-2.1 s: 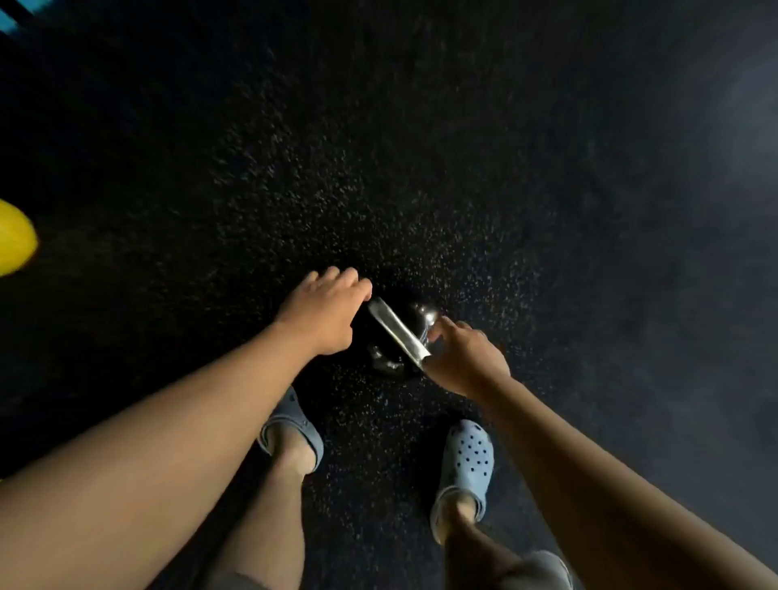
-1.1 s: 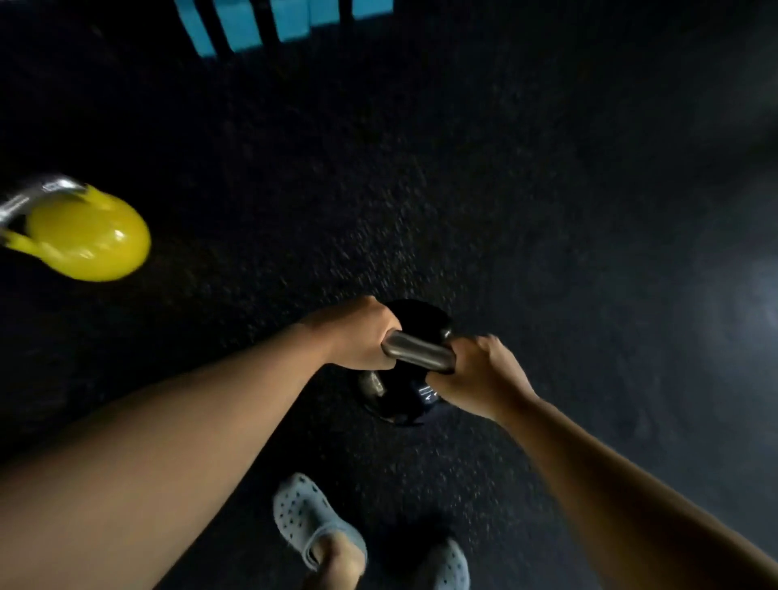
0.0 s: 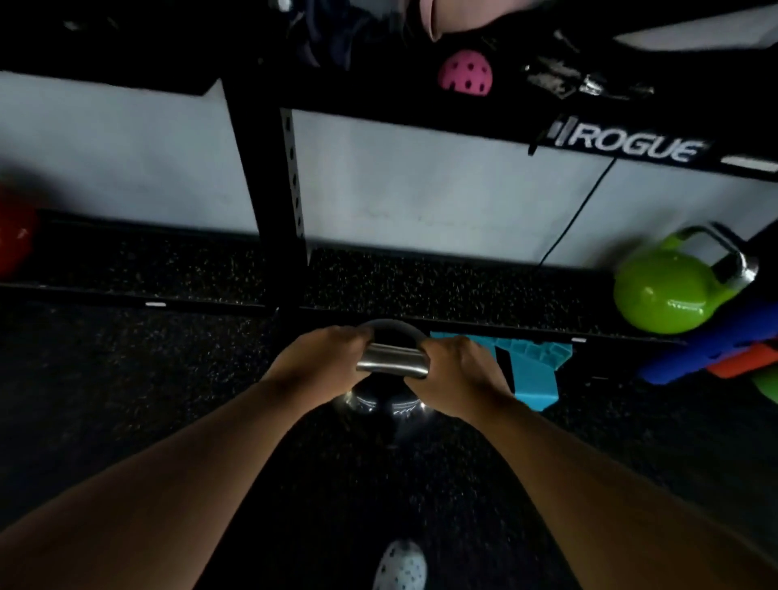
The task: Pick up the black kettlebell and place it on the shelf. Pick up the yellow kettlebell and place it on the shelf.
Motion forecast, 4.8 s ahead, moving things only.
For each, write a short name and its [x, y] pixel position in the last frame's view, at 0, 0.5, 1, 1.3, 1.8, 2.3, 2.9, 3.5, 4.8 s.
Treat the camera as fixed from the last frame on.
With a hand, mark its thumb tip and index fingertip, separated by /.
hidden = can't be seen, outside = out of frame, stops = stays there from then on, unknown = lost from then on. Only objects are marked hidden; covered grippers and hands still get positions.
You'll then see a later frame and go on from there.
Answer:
black kettlebell: [390, 383] [399, 266] [394, 262] [394, 262] [390, 256] stops
yellow kettlebell: outside outside outside outside outside outside outside outside [114, 288]
left hand: [369, 352]/[368, 344] [386, 241]/[387, 225] [386, 220]/[383, 206] [385, 215]/[383, 204] [360, 228]/[360, 197] [184, 332]/[187, 314] outside outside [68, 275]/[66, 270]
right hand: [409, 365]/[412, 351] [414, 246]/[415, 231] [407, 220]/[415, 213] [411, 218]/[419, 209] [392, 210]/[392, 194] [216, 296]/[211, 286] outside/[37, 587] outside [103, 271]/[117, 264]

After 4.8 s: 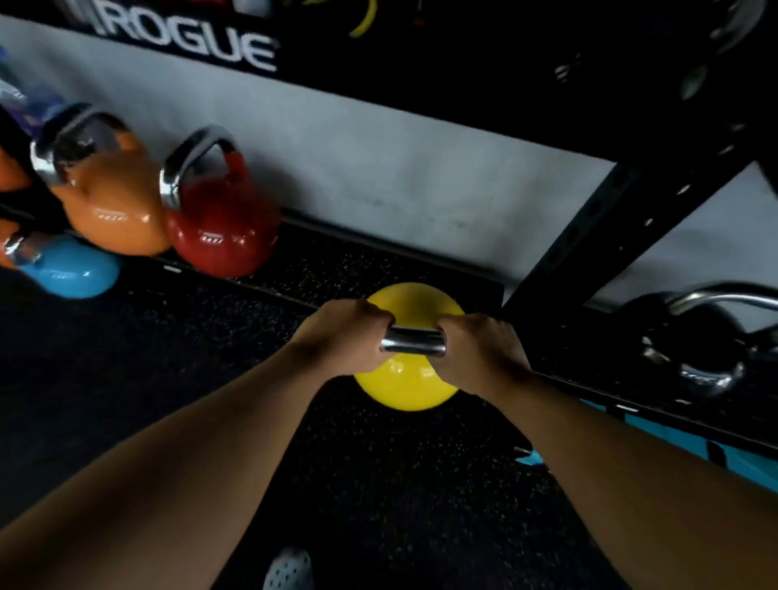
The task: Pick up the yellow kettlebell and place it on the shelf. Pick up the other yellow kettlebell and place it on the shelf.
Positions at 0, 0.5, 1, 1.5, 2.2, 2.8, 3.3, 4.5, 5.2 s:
yellow kettlebell: [411, 347] [429, 308] [430, 292] [426, 295] [435, 286] stops
yellow kettlebell: outside outside outside outside outside outside outside outside [282, 294]
left hand: [393, 339]/[383, 327] [416, 250]/[418, 242] [426, 227]/[425, 221] [413, 235]/[420, 230] [194, 347]/[200, 322] outside outside outside [233, 273]/[228, 264]
right hand: [433, 343]/[441, 333] [460, 267]/[463, 258] [465, 238]/[467, 231] [467, 252]/[465, 242] [246, 305]/[242, 305] outside outside outside [270, 275]/[286, 266]

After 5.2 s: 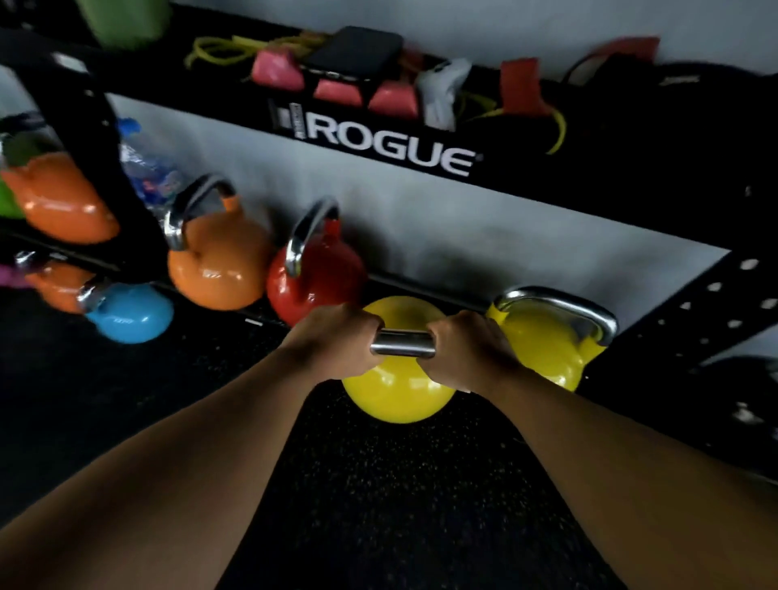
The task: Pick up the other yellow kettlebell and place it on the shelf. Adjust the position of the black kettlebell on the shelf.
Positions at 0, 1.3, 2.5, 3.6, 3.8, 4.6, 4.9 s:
black kettlebell: [744, 395] [744, 395] [744, 395] [771, 403] [776, 408] [766, 407] [768, 408]
yellow kettlebell: [400, 359] [415, 319] [380, 308] stops
left hand: [381, 347]/[370, 336] [410, 262]/[426, 227] outside outside outside outside outside
right hand: [422, 350]/[429, 339] [442, 275]/[455, 249] outside outside outside outside outside

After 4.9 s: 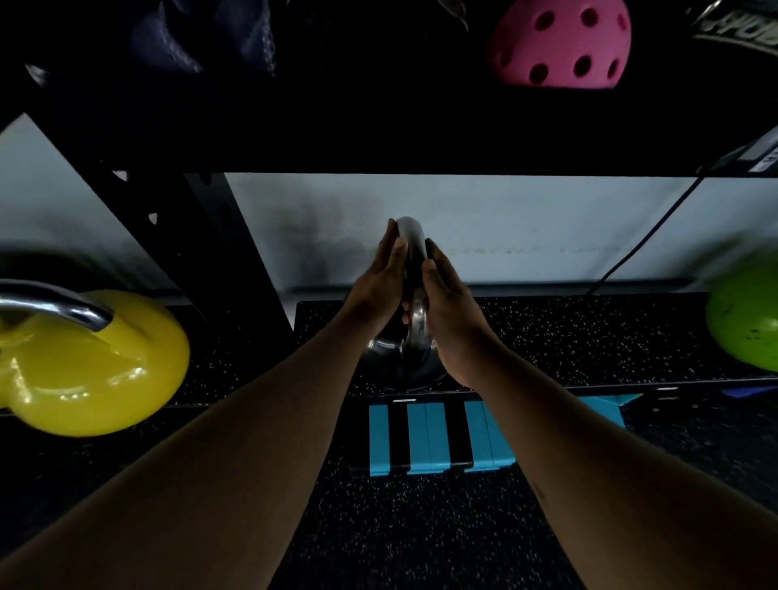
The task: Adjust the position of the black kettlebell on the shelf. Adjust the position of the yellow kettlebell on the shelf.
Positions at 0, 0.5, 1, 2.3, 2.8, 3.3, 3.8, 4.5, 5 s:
yellow kettlebell: [92, 360] [92, 360] [92, 360] [92, 360] [84, 364] [78, 348] [83, 343] [67, 342] [56, 342]
left hand: [401, 239]/[394, 216] [403, 235]/[395, 216] [398, 237]/[392, 216] [22, 401]/[55, 374] outside outside [29, 237]/[54, 223] [35, 236]/[67, 221] [38, 238]/[70, 223]
right hand: [427, 260]/[425, 239] [430, 260]/[428, 239] [422, 260]/[423, 236] [110, 348]/[122, 342] outside/[43, 284] outside/[33, 306] [22, 269]/[31, 265] [19, 266]/[49, 245] [29, 269]/[56, 248]

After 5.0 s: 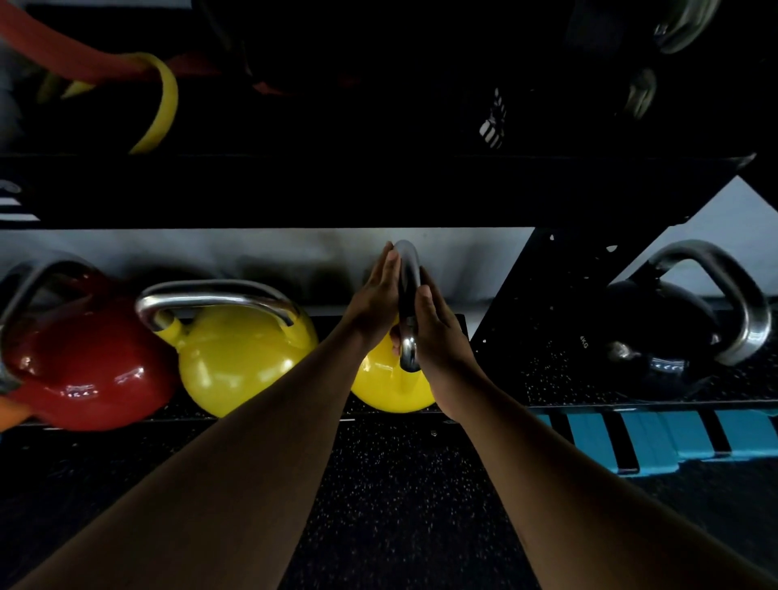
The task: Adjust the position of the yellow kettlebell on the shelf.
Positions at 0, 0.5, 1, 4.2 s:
yellow kettlebell: [397, 354] [394, 351] [363, 347] [363, 347]
left hand: [390, 259]/[388, 243] [389, 277]/[382, 248] [194, 273]/[198, 237] [210, 256]/[229, 246]
right hand: [422, 289]/[414, 269] [415, 282]/[408, 271] [267, 277]/[287, 251] [204, 285]/[207, 274]

